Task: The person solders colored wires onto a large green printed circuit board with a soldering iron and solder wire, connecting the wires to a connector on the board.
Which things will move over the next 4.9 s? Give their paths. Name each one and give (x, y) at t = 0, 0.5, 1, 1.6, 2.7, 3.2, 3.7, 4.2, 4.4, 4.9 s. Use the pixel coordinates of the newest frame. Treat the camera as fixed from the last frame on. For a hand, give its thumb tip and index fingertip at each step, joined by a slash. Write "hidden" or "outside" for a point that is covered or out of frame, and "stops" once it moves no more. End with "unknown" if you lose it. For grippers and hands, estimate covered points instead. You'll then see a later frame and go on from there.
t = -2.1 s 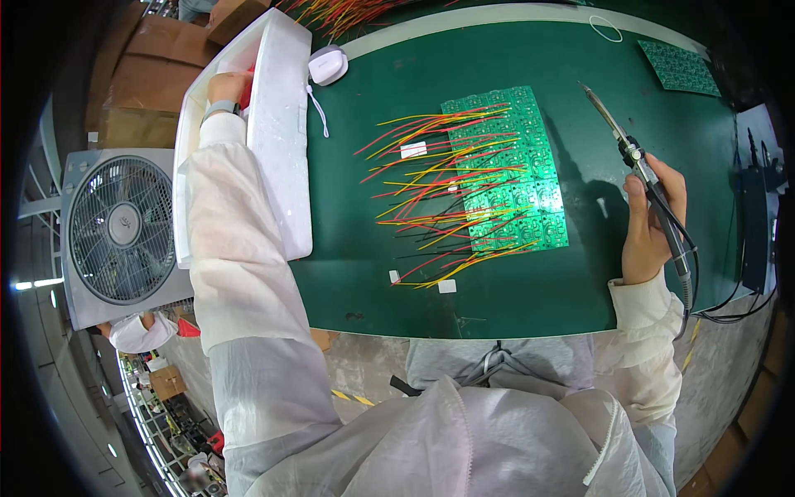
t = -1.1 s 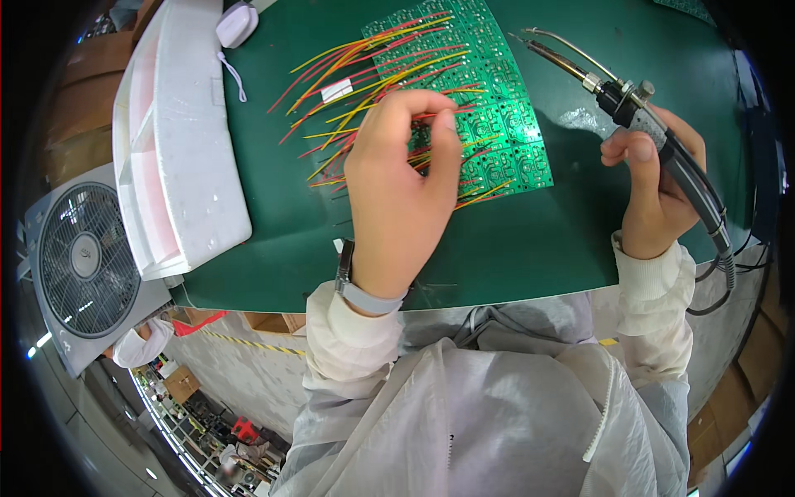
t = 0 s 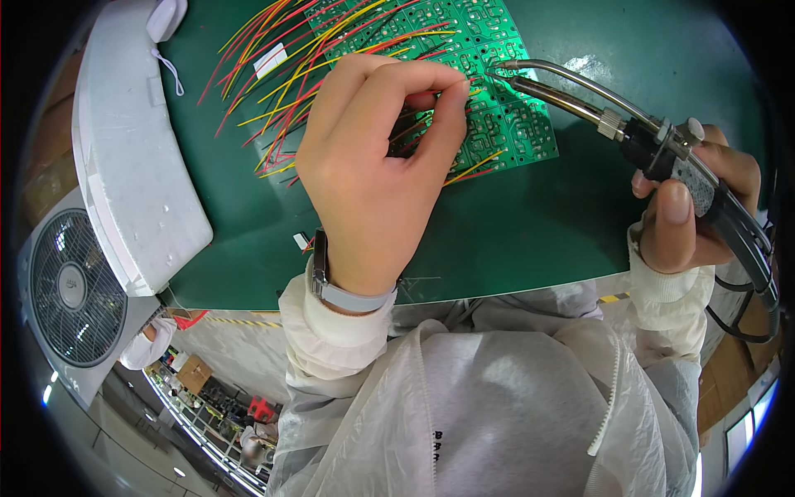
soldering iron with solder feeder: (661, 157) (655, 154) (654, 153) (655, 162) (670, 166) (676, 161) (670, 131) stops
red wire: (435, 92) (438, 92) (439, 92) (444, 90) (420, 66) hidden hidden hidden hidden hidden
left hand: (447, 90)/(442, 80) (449, 90)/(445, 81) (449, 90)/(446, 81) (453, 89)/(450, 78) (440, 68)/(436, 58) (267, 53)/(258, 27) (118, 62)/(116, 61) (86, 69)/(88, 70) unknown
right hand: (664, 174)/(693, 128) (655, 177)/(689, 129) (654, 180)/(687, 127) (654, 187)/(685, 132) (662, 199)/(711, 153) (667, 189)/(709, 155) (652, 145)/(695, 119) (649, 144)/(698, 117) (649, 150)/(701, 123) (642, 150)/(697, 121)

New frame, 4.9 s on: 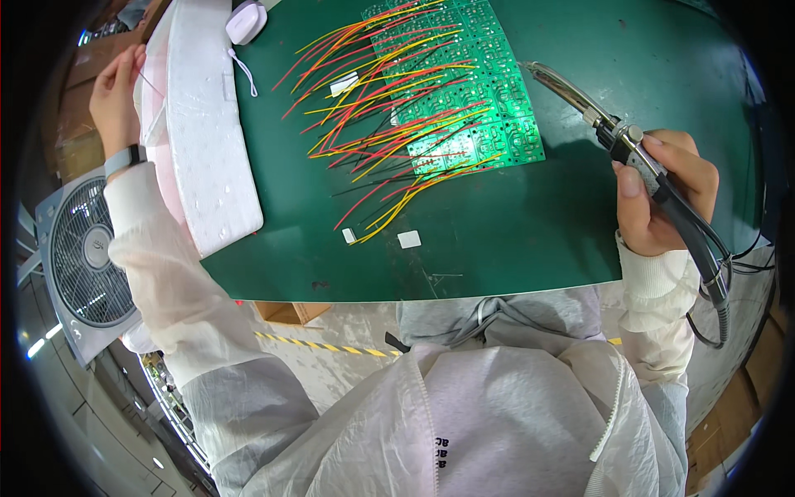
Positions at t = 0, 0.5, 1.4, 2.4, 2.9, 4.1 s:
soldering iron with solder feeder: (629, 149) (641, 190) (625, 209) (616, 207) (622, 203) (656, 172)
red wire: (147, 81) (444, 142) (493, 144) (490, 145) (500, 142) hidden
left hand: (133, 55)/(135, 52) (458, 140)/(455, 129) (466, 152)/(466, 141) (465, 153)/(465, 142) (470, 149)/(472, 138) (492, 186)/(490, 160)
right hand: (613, 167)/(653, 137) (630, 216)/(674, 181) (627, 233)/(653, 189) (624, 229)/(642, 181) (627, 229)/(644, 175) (664, 198)/(677, 167)

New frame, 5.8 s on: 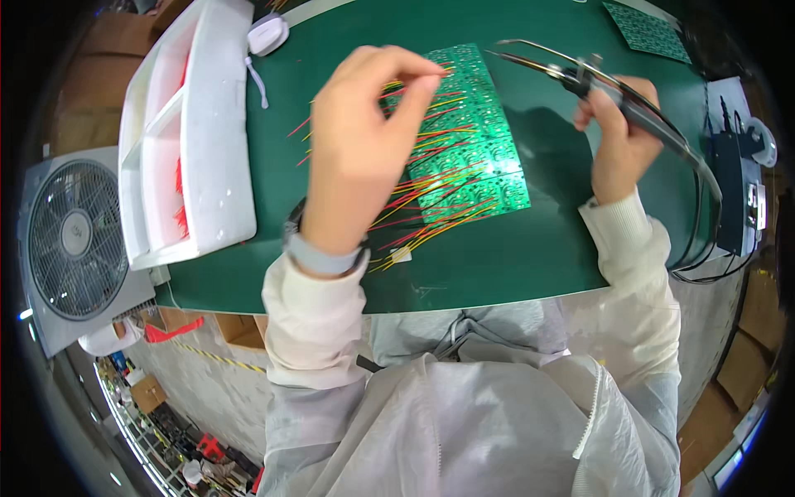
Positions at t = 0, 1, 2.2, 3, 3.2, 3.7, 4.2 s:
soldering iron with solder feeder: (599, 89) (583, 94) (573, 96) (561, 94) (561, 93) (569, 92) (569, 89)
red wire: (400, 84) (437, 80) (435, 80) (430, 80) (433, 79) (429, 80) (422, 80)
left hand: (430, 83)/(429, 77) (454, 75)/(450, 69) (459, 78)/(456, 71) (452, 75)/(453, 69) (455, 75)/(455, 69) (452, 75)/(449, 69) (422, 56)/(411, 47)
right hand: (589, 89)/(603, 84) (587, 99)/(598, 91) (574, 96)/(591, 84) (568, 102)/(579, 88) (566, 98)/(579, 86) (571, 94)/(594, 87) (579, 95)/(584, 83)

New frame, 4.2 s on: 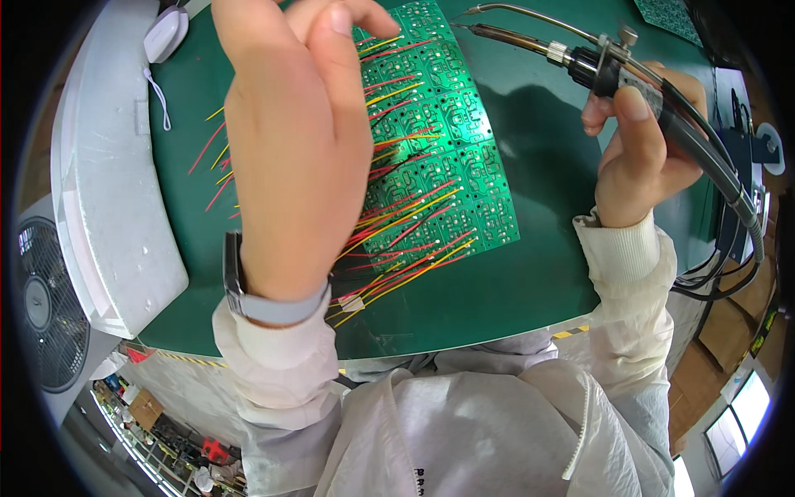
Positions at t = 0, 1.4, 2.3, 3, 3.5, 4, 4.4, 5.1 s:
soldering iron with solder feeder: (614, 78) (627, 137) (611, 140) (609, 140) (627, 139) (644, 153) (630, 193) (617, 203)
red wire: hidden hidden hidden hidden hidden (412, 119) (464, 133) (420, 146)
left hand: (378, 12)/outside (429, 89)/(432, 74) (443, 87)/(438, 76) (440, 88)/(447, 79) (440, 88)/(447, 79) (440, 115)/(444, 102) (439, 142)/(451, 128) (448, 136)/(451, 131)
right hand: (632, 93)/(633, 73) (638, 161)/(642, 127) (619, 156)/(632, 130) (619, 165)/(628, 130) (640, 166)/(639, 128) (661, 182)/(659, 146) (634, 218)/(652, 177) (623, 235)/(640, 186)

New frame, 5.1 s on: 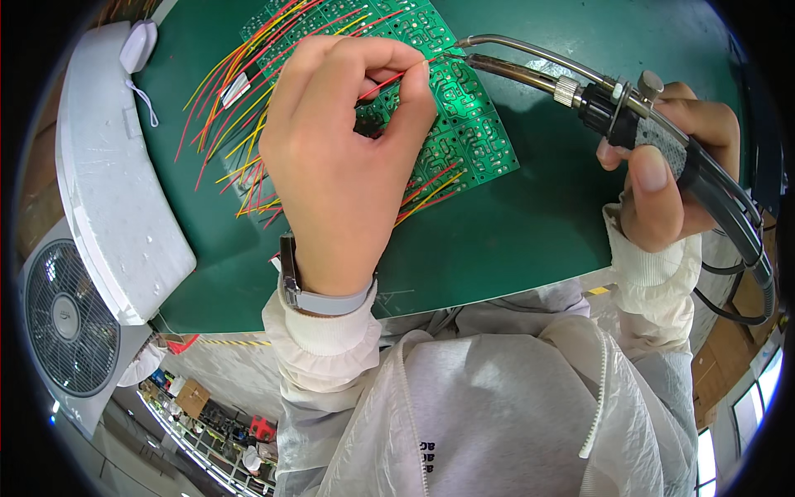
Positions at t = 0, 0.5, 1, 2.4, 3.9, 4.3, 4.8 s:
soldering iron with solder feeder: (629, 121) (624, 119) (624, 117) (666, 26) (655, 18) (653, 17) (670, 27)
red wire: (380, 86) (380, 88) (382, 84) (406, 70) hidden hidden hidden
red wire: hidden hidden hidden hidden hidden (119, 158) (114, 176)
left hand: (413, 70)/(411, 63) (413, 70)/(411, 63) (413, 68)/(411, 61) (407, 69)/(405, 62) (118, 162)/(116, 162) (110, 160)/(113, 159) (88, 177)/(93, 165)
right hand: (641, 159)/(656, 101) (636, 156)/(651, 100) (641, 159)/(650, 93) (662, 48)/(685, 37) outside outside (644, 3)/outside

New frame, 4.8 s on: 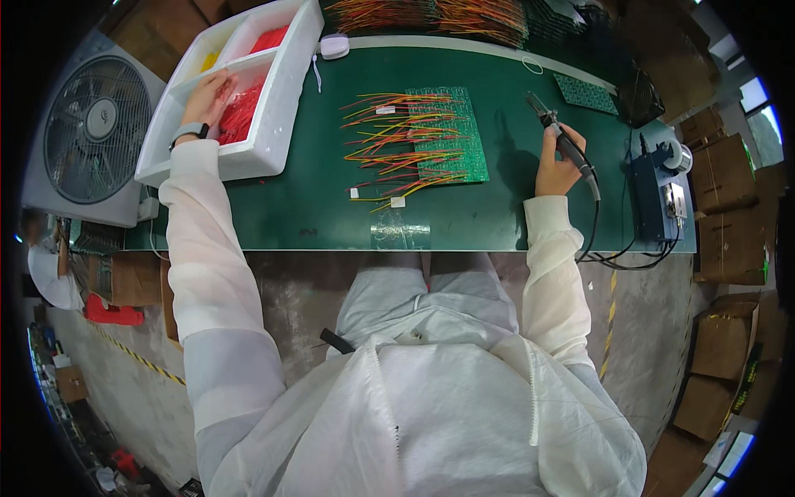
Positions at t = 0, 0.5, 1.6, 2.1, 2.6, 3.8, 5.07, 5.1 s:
soldering iron with solder feeder: (560, 138) (558, 142) (545, 180) (550, 192) (546, 189) (543, 191) (556, 186) (555, 186)
red wire: (231, 94) (234, 96) (454, 161) (451, 162) (449, 163) (451, 163) (462, 161) (462, 161)
left hand: (223, 73)/(228, 72) (225, 74)/(227, 72) (460, 165)/(462, 158) (459, 164)/(460, 159) (457, 164)/(458, 157) (458, 165)/(460, 157) (452, 163)/(457, 155) (452, 162)/(457, 155)
right hand: (549, 129)/(559, 127) (547, 132)/(557, 129) (541, 184)/(560, 175) (558, 197)/(564, 179) (555, 195)/(554, 180) (551, 202)/(560, 172) (563, 198)/(561, 181) (564, 198)/(562, 180)

